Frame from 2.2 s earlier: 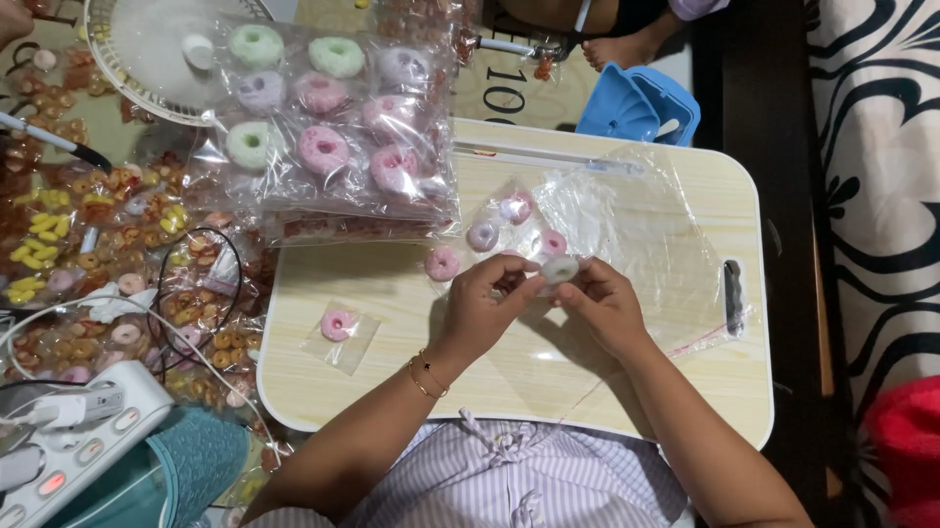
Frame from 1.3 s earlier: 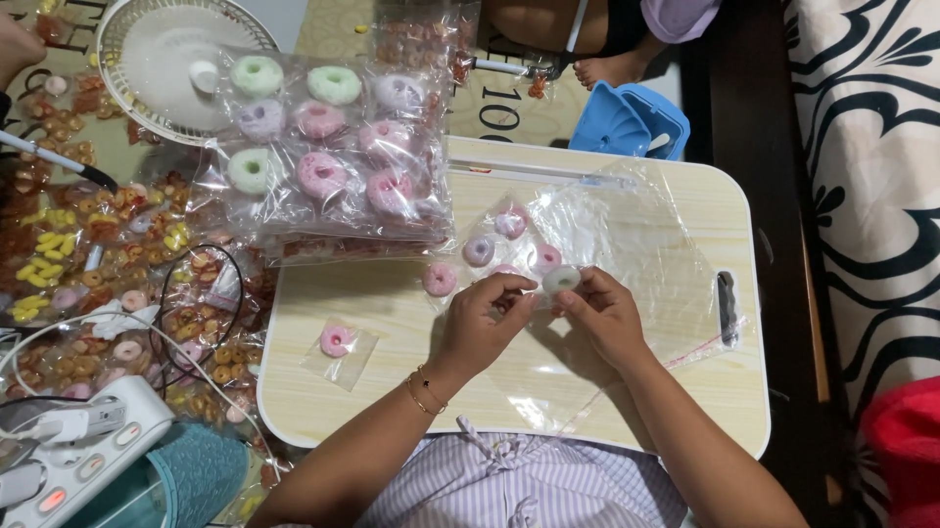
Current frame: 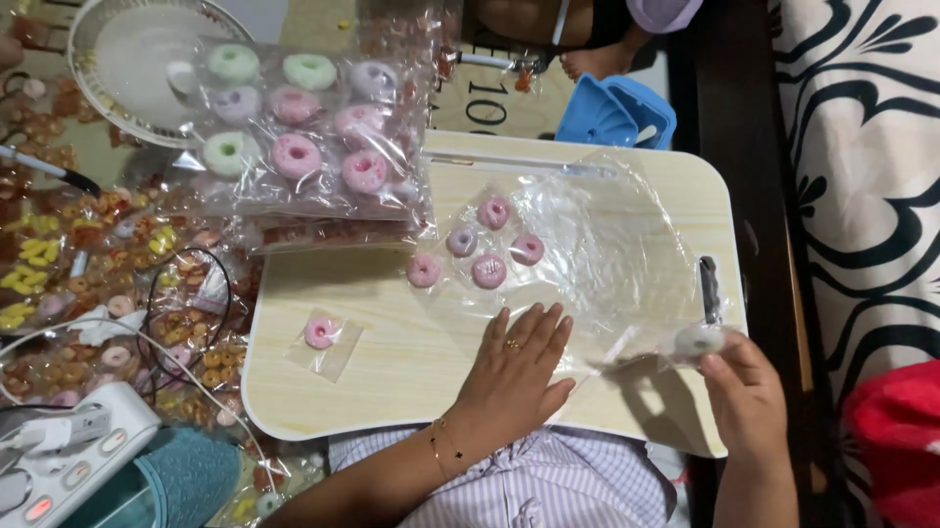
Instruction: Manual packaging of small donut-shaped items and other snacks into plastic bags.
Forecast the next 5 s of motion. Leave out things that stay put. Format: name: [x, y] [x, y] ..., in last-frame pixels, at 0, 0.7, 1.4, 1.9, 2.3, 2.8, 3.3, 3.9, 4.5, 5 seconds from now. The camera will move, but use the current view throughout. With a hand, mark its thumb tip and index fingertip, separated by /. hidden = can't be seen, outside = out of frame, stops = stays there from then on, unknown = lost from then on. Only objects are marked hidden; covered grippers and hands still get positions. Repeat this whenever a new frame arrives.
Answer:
wrapped pale green donut: [699, 342] [604, 375] [571, 373] [528, 348] [494, 329] [488, 337] [495, 327] [486, 320] stops
clear plastic bag with small donuts: [521, 301] [526, 305] [527, 301] [524, 312] [521, 319] [525, 327] [529, 323] stops
left hand: [570, 384]/[563, 319] [555, 369]/[558, 322] [558, 376]/[565, 317] [566, 385]/[568, 311] [484, 319]/[499, 278] [474, 312]/[497, 287] [469, 312]/[494, 286] [485, 325]/[496, 290] stops
right hand: [709, 362]/[703, 331] [621, 395]/[603, 371] [576, 368]/[573, 325] [539, 326]/[520, 298] [500, 347]/[508, 327] [517, 402]/[500, 342] [520, 340]/[507, 330] [505, 352]/[496, 342] stops

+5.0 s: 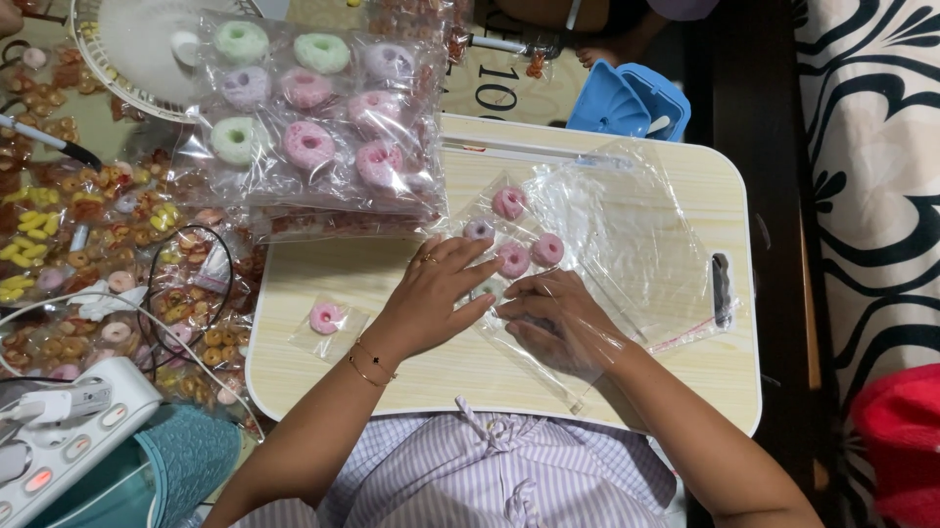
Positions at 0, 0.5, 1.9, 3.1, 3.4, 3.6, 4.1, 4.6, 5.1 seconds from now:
right hand: [513, 329]/[505, 317] [512, 328]/[503, 317] [512, 334]/[499, 314] [511, 323]/[490, 288] [519, 309]/[507, 273] [511, 317]/[509, 266] [503, 317]/[501, 266] [530, 331]/[522, 277] [514, 304]/[531, 256]

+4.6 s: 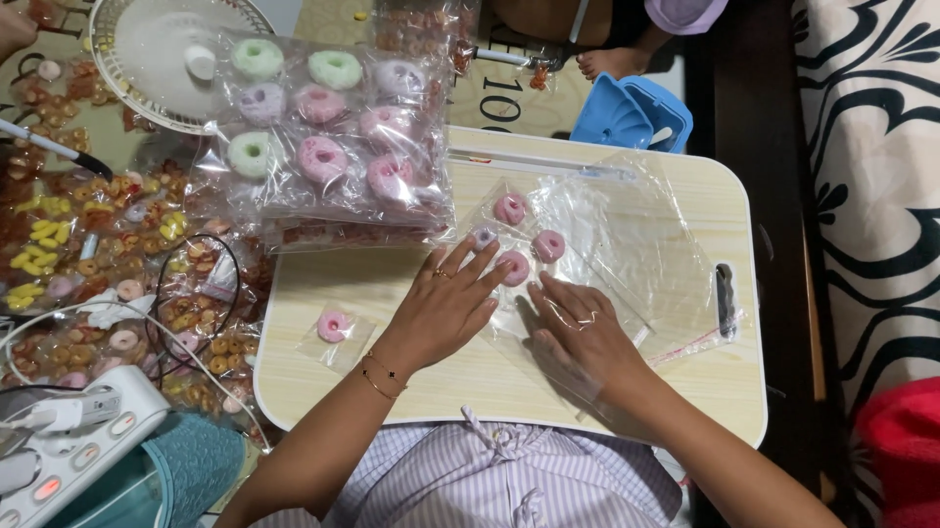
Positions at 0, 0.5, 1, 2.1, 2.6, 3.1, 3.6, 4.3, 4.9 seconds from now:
wrapped pink donut: [335, 326] [335, 326] [335, 326] [335, 326] [335, 326] [343, 325] [525, 319] [545, 293] [546, 297]
left hand: [494, 303]/[509, 267] [495, 304]/[508, 266] [496, 302]/[512, 262] [505, 307]/[517, 261] [501, 305]/[513, 261] [366, 342]/[319, 299] [531, 343]/[537, 306] [553, 306]/[550, 254] [553, 324]/[546, 299]
right hand: [535, 338]/[527, 285] [520, 311]/[536, 265] [513, 300]/[526, 239] [527, 341]/[510, 309] [733, 301]/[733, 291] [723, 288]/[722, 279] [651, 292]/[646, 266] [568, 291]/[556, 275] [555, 305]/[551, 278]

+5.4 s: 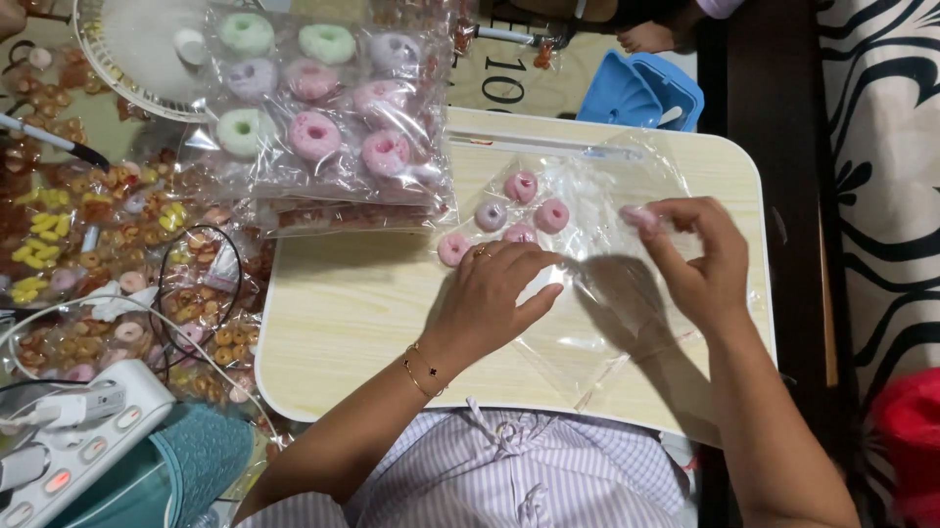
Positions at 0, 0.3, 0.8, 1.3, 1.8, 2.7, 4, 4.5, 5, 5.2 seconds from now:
wrapped pink donut: [640, 219] [654, 232] [657, 233] [651, 246] [544, 272] [560, 265] [544, 279] [645, 242] [683, 332] [659, 361]
left hand: [557, 287]/[560, 257] [550, 284]/[555, 273] [545, 279]/[549, 271] [553, 286]/[551, 274] [550, 285]/[542, 266] [553, 284]/[533, 278] [548, 287]/[542, 279] [579, 332]/[574, 273] [566, 336]/[584, 295] [572, 333]/[591, 291]
right hand: [638, 225]/[648, 208] [653, 241]/[656, 227] [665, 232]/[671, 217] [662, 237]/[671, 230] [554, 287]/[557, 227] [555, 279]/[556, 264] [550, 285]/[547, 271] [649, 245]/[643, 224] [708, 345]/[726, 310] [686, 363]/[682, 330]

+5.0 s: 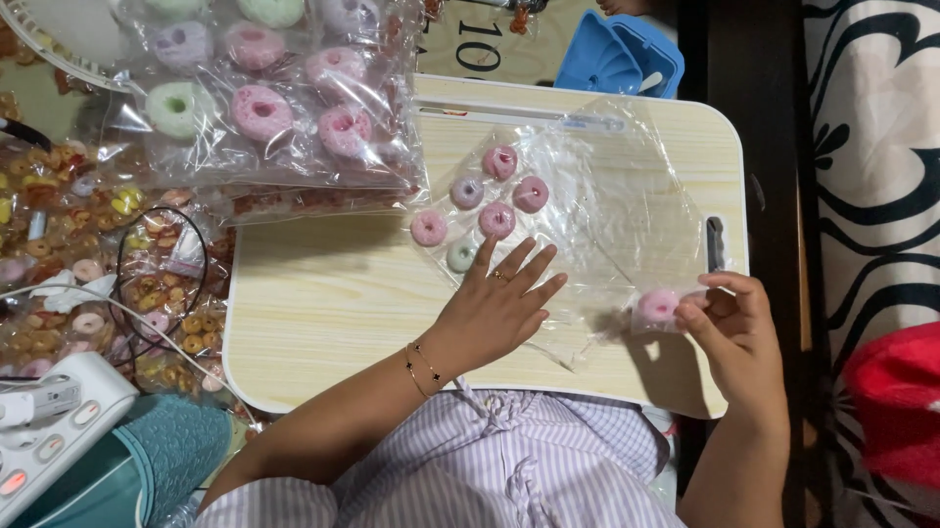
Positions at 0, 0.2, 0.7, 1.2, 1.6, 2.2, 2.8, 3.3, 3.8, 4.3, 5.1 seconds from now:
wrapped pink donut: [660, 305] [637, 335] [586, 296] [559, 305] [551, 263] [554, 247] [556, 248] [558, 255] [554, 235] [558, 227] [554, 223]
left hand: [544, 315]/[560, 272] [549, 311]/[566, 268] [549, 317]/[570, 265] [511, 265]/[510, 219] [515, 270]/[509, 220] [529, 251]/[529, 198] [521, 251]/[540, 215] [518, 251]/[539, 215] [524, 256]/[539, 215] [530, 261]/[545, 216] [540, 284]/[562, 237]
right hand: [684, 317]/[701, 281] [662, 335]/[658, 303] [615, 326]/[622, 293] [571, 334]/[574, 295] [550, 317]/[550, 261] [546, 290]/[539, 245] [556, 284]/[539, 243] [553, 298]/[535, 261] [539, 299]/[540, 245] [519, 308]/[541, 239] [549, 304]/[573, 253]

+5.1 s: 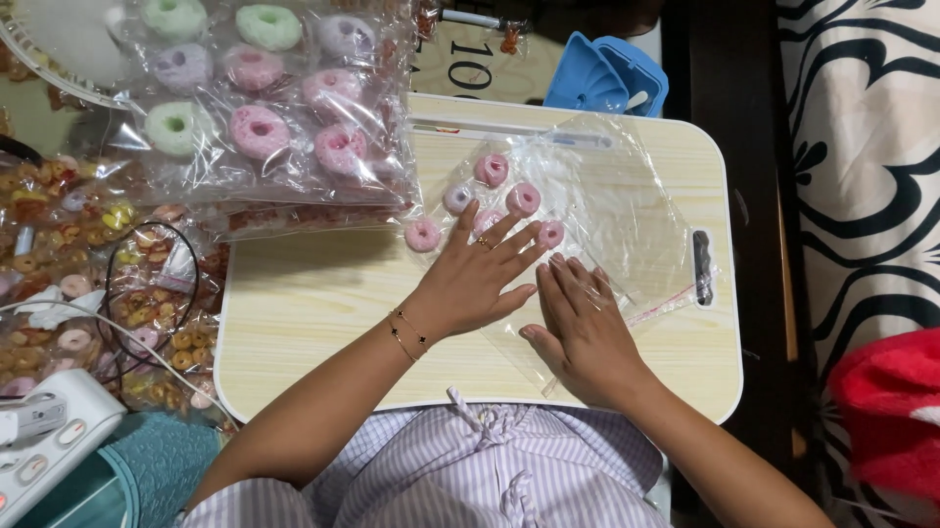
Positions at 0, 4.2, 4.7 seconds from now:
clear plastic bag with small donuts: [519, 271] [575, 236] [575, 236]
wrapped light pink donut: [141, 342] [105, 291] hidden
left hand: [535, 292]/[556, 246] [102, 288]/[107, 279] [162, 341]/[155, 322]
right hand: [543, 311]/[567, 262] [758, 225]/[748, 218] [759, 231]/[748, 224]

